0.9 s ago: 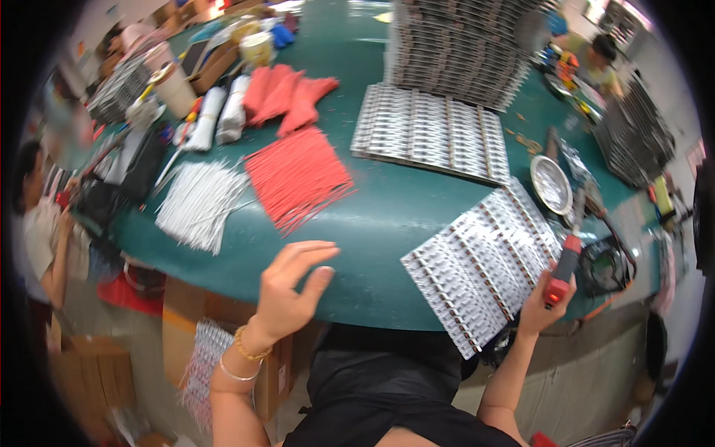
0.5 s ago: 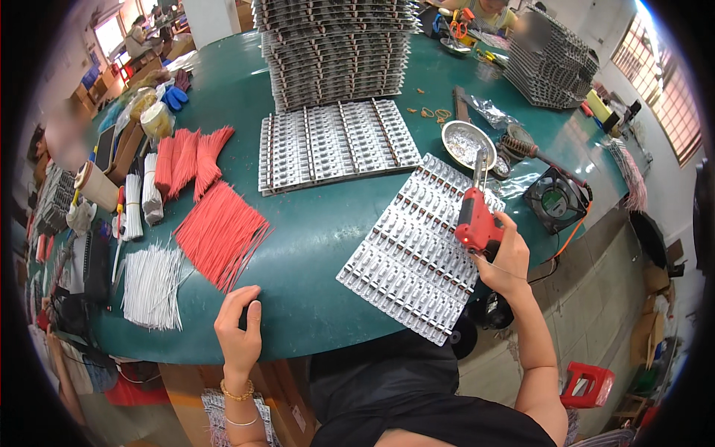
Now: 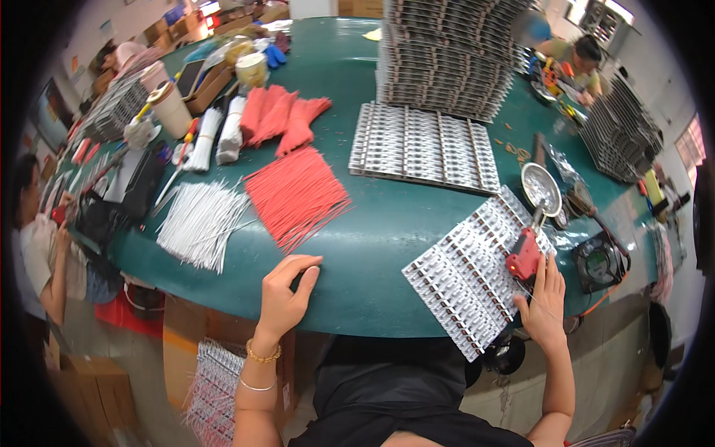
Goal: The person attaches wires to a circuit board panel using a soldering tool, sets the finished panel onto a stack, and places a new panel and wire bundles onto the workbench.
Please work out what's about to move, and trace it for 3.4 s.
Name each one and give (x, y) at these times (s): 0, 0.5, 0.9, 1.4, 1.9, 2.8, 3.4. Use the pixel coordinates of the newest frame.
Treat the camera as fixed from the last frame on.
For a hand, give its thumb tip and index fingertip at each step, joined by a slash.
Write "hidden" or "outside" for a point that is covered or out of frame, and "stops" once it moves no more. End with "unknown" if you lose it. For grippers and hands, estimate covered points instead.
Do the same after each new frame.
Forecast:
white circuit board panel with metal back: (425, 145) (425, 145) (425, 145) (425, 145) (424, 140) (350, 71) outside
left hand: (314, 269)/(316, 261) (300, 267)/(304, 261) (305, 268)/(310, 261) (315, 271)/(318, 262) (308, 255)/(309, 235) (217, 90)/(210, 77) (137, 36)/(152, 11)
right hand: (514, 299)/(544, 258) (507, 360)/(522, 313) (570, 125)/(521, 140) (364, 129)/(350, 84) (425, 167)/(412, 141) (479, 36)/(468, 31) (472, 2)/outside

